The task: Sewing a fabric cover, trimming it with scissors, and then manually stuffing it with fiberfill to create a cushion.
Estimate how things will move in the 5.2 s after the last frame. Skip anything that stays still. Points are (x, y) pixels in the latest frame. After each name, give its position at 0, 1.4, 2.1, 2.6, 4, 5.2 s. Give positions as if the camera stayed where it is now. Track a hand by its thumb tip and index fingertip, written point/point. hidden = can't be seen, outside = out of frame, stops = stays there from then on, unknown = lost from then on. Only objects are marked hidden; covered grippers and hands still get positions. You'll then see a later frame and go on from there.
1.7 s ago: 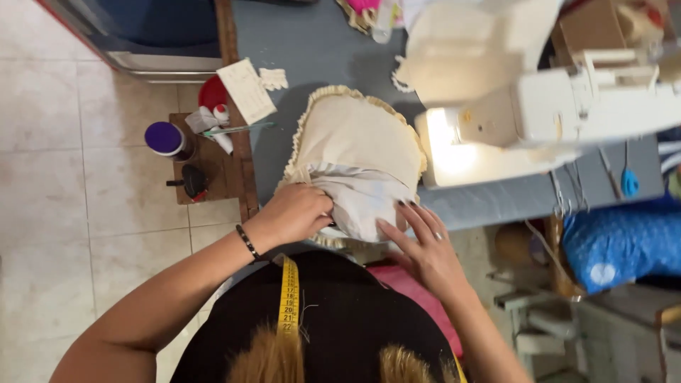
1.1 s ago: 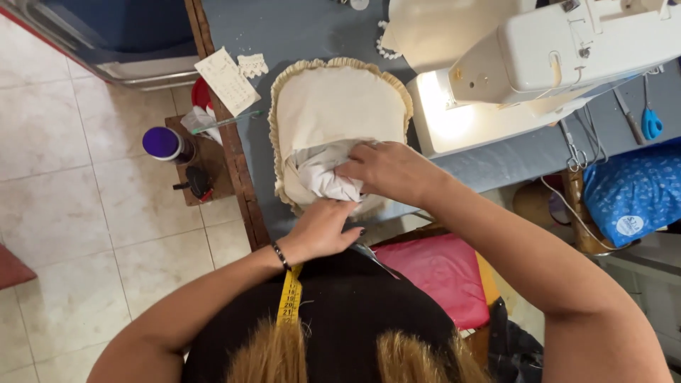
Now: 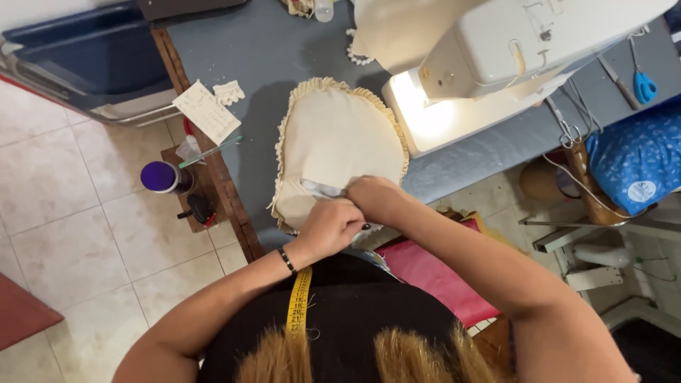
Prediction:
cream ruffled cushion cover: (338, 154) (334, 178) (370, 192) (374, 142) (317, 191) (314, 197)
left hand: (363, 225)/(361, 227) (358, 208)/(360, 211) (373, 191)/(389, 173) (370, 169)/(374, 139) (351, 198)/(331, 179) (333, 197)/(330, 202)
right hand: (355, 210)/(357, 210) (380, 205)/(387, 199) (411, 181)/(406, 177) (387, 165)/(393, 137) (337, 176)/(345, 168) (341, 184)/(349, 176)

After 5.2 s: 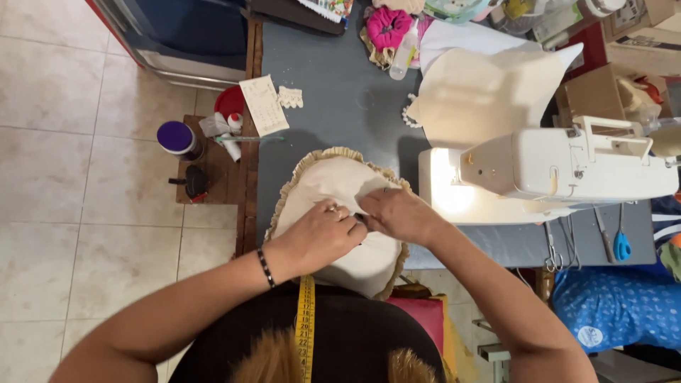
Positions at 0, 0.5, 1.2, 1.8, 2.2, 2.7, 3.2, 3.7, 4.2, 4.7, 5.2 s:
cream ruffled cushion cover: (337, 221) (342, 224) (342, 222) (368, 202) (354, 174) (351, 191) (350, 204) (330, 224) (348, 214) (346, 214) (347, 207)
left hand: (356, 230)/(352, 232) (357, 211)/(350, 204) (344, 177)/(323, 176) (294, 211)/(296, 183) (302, 222)/(314, 214) (364, 174)/(374, 136) (342, 165)/(330, 108) (293, 226)/(288, 193) (318, 201)/(299, 179) (355, 205)/(364, 167) (357, 219)/(360, 183)
right hand: (364, 221)/(374, 216) (367, 210)/(367, 210) (379, 190)/(385, 198) (430, 227)/(441, 206) (424, 218)/(417, 205) (397, 213)/(398, 213) (393, 227)/(399, 216) (384, 251)/(383, 246) (395, 228)/(403, 221) (366, 203)/(384, 159) (343, 218)/(363, 174)

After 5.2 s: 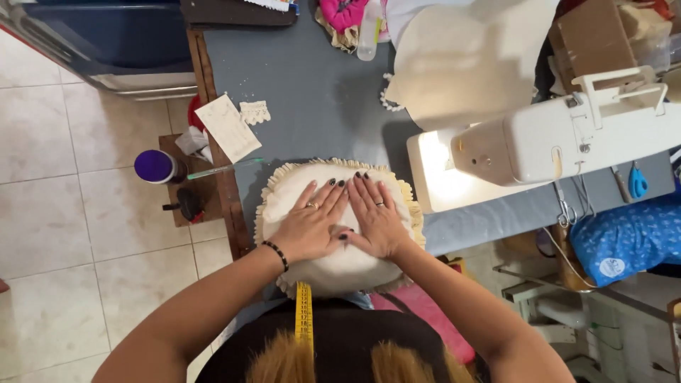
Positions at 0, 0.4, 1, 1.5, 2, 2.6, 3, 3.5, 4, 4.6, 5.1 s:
cream ruffled cushion cover: (338, 226) (341, 233) (342, 230) (335, 228) (330, 230) (337, 214) (339, 220) (342, 222) (335, 223) (380, 253) (353, 263)
left hand: (351, 238)/(347, 197) (348, 242)/(352, 198) (282, 229)/(271, 213) (290, 250)/(268, 229) (302, 259)/(284, 238) (293, 300)/(287, 297) (379, 251)/(394, 217) (369, 251)/(391, 226) (289, 215)/(283, 196) (296, 263)/(299, 225) (206, 243)/(201, 209)
right hand: (336, 238)/(349, 185) (348, 230)/(354, 184) (410, 242)/(407, 236) (415, 225)/(415, 215) (384, 244)/(389, 229) (410, 252)/(407, 236) (372, 258)/(386, 234) (375, 264)/(390, 242) (392, 229)/(394, 211) (420, 249)/(430, 212) (538, 265)/(568, 251)

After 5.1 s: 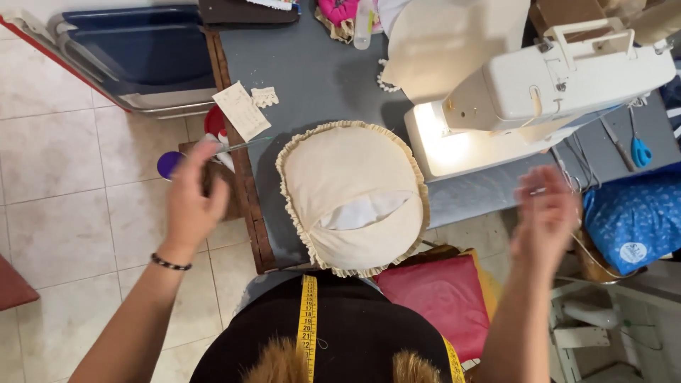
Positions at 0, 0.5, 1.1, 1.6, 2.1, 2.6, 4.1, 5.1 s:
cream ruffled cushion cover: (352, 198) (352, 192) (354, 192) (353, 186) (353, 182) (351, 174) (353, 182) (344, 186)
white cushion insert: (362, 211) (361, 215) (349, 227) hidden hidden hidden (359, 201) hidden
left hand: (222, 177)/(218, 142) (344, 223)/(352, 199) (360, 225)/(352, 197) (351, 201)/(349, 200) (337, 210)/(331, 196) (337, 189)/(338, 192) (287, 222)/(325, 194) (295, 223)/(275, 202)
right hand: (523, 189)/(548, 170) (368, 179)/(361, 157) (365, 244)/(371, 236) (353, 197)/(359, 201) (358, 204)/(362, 204) (353, 200)/(362, 184) (423, 225)/(436, 199) (427, 210)/(432, 202)

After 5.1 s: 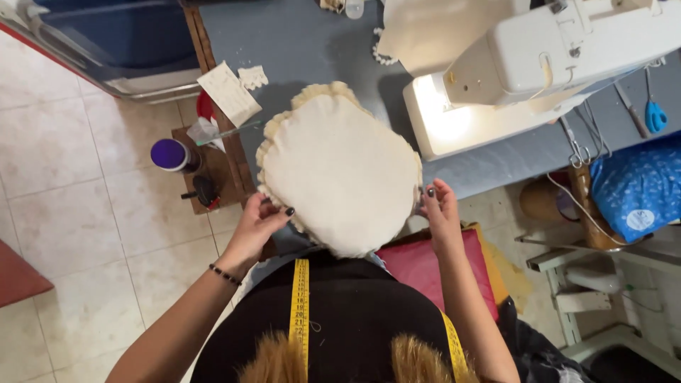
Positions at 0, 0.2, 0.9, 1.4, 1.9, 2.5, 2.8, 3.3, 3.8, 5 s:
cream ruffled cushion cover: (339, 170) (338, 179) (337, 181) (333, 176) (337, 180) (342, 166) (350, 93) (341, 164) (342, 178) (344, 170)
left hand: (291, 212)/(270, 191) (263, 200)/(241, 172) (339, 193)/(351, 160) (337, 190)/(341, 149) (315, 196)/(316, 154) (278, 173)/(264, 143) (270, 154)/(247, 98) (292, 227)/(278, 208) (297, 234)/(288, 205) (305, 193)/(286, 159)
right hand: (428, 190)/(433, 182) (426, 189)/(414, 183) (383, 189)/(399, 180) (329, 185)/(340, 136) (352, 176)/(358, 139) (410, 182)/(407, 174) (440, 138)/(456, 108) (402, 114)/(407, 99) (363, 89)/(367, 93) (384, 99)/(389, 62)

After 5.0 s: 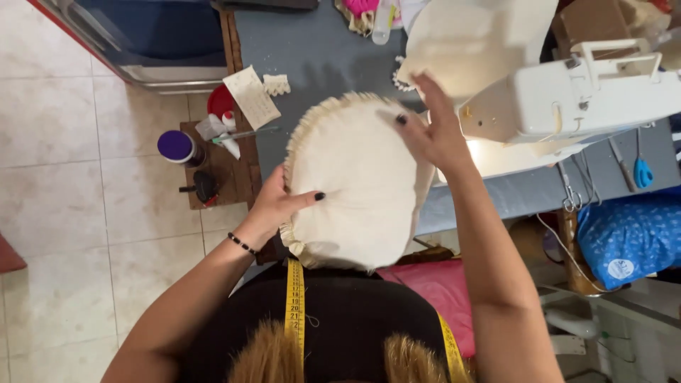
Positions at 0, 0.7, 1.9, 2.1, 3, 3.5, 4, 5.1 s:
cream ruffled cushion cover: (358, 181) (335, 173) (330, 168) (334, 168) (361, 181) (355, 184) stops
left hand: (318, 199)/(300, 165) (374, 180)/(390, 158) (375, 185)/(394, 170) (377, 182)/(399, 168) (399, 198)/(423, 186) (399, 200)/(422, 186) (406, 214)/(424, 189) (383, 203)/(400, 176)
right hand: (404, 118)/(412, 85) (397, 171)/(380, 176) (362, 222)/(361, 235) (357, 218)/(360, 239) (395, 232)/(396, 237) (397, 241)/(390, 256) (377, 257)/(375, 266) (368, 272)/(368, 283)

